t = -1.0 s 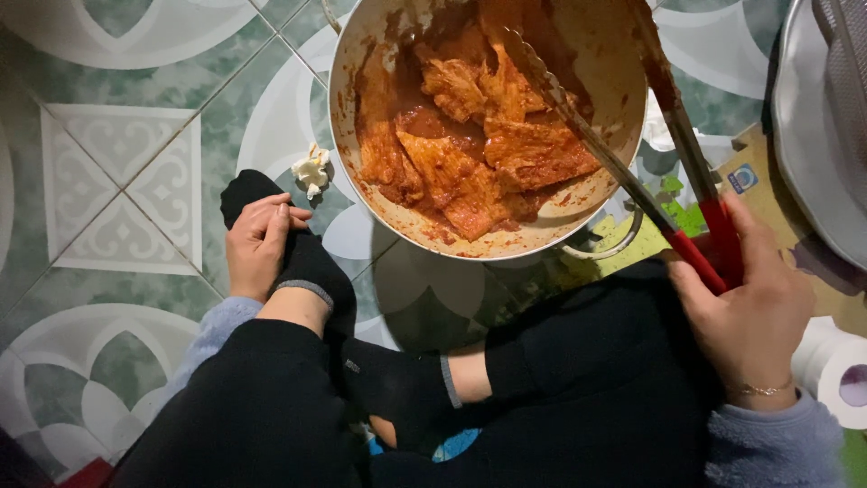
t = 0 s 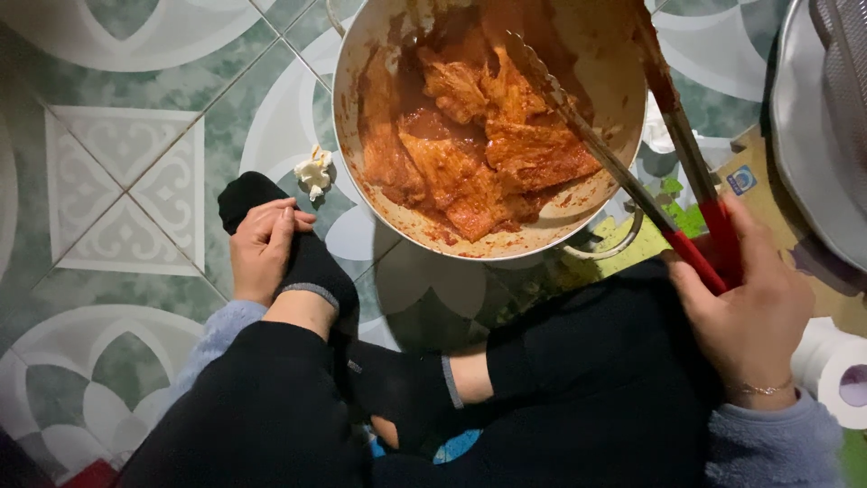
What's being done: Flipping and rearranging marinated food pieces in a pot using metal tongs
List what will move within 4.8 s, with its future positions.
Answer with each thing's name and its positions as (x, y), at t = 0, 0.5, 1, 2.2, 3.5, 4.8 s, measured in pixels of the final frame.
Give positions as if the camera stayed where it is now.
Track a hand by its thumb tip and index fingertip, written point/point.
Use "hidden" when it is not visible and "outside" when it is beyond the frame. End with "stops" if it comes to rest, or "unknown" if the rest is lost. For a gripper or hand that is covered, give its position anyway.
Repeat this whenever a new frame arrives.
metal tongs with red handles: (650, 163) (650, 162) (680, 167) (680, 87) (711, 151) hidden
ridged marinated meat slice: (539, 153) (539, 153) (539, 153) (471, 84) (418, 91) (418, 91)
long marinated meat slice: (512, 92) (512, 92) (512, 92) (512, 92) (546, 117) hidden
left hand: (291, 214)/(308, 233) (310, 217)/(315, 232) (345, 229)/(325, 246) (342, 227)/(322, 246) (341, 224)/(320, 245) (341, 223)/(315, 247)
right hand: (680, 263)/(729, 188) (676, 266)/(726, 193) (809, 226)/(776, 143) (826, 145)/(793, 91) (797, 159)/(751, 113) unknown

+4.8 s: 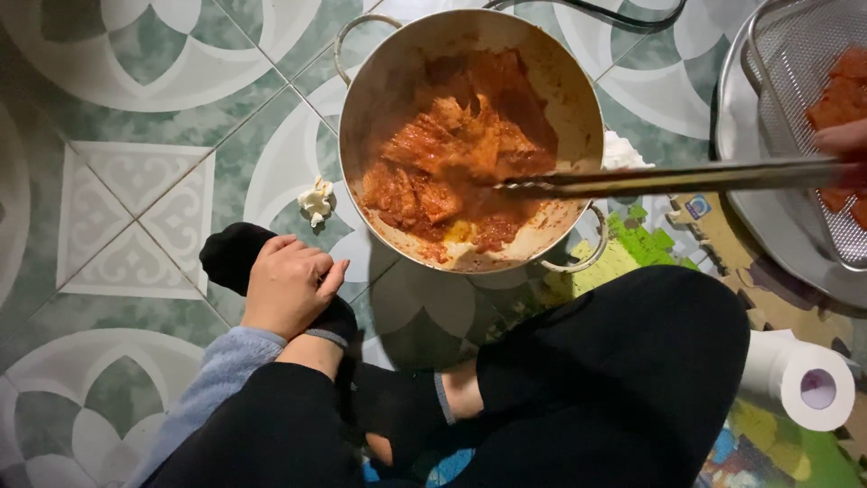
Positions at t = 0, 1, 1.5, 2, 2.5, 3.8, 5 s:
metal tongs with red handles: hidden (577, 124) (641, 141) (546, 133) (514, 209) (563, 226) (548, 229)
left hand: (344, 259)/(319, 282) (339, 261)/(320, 283) (339, 261)/(318, 283) (339, 261)/(320, 281) (337, 260)/(317, 282) (309, 246)/(310, 268) (288, 242)/(294, 257)

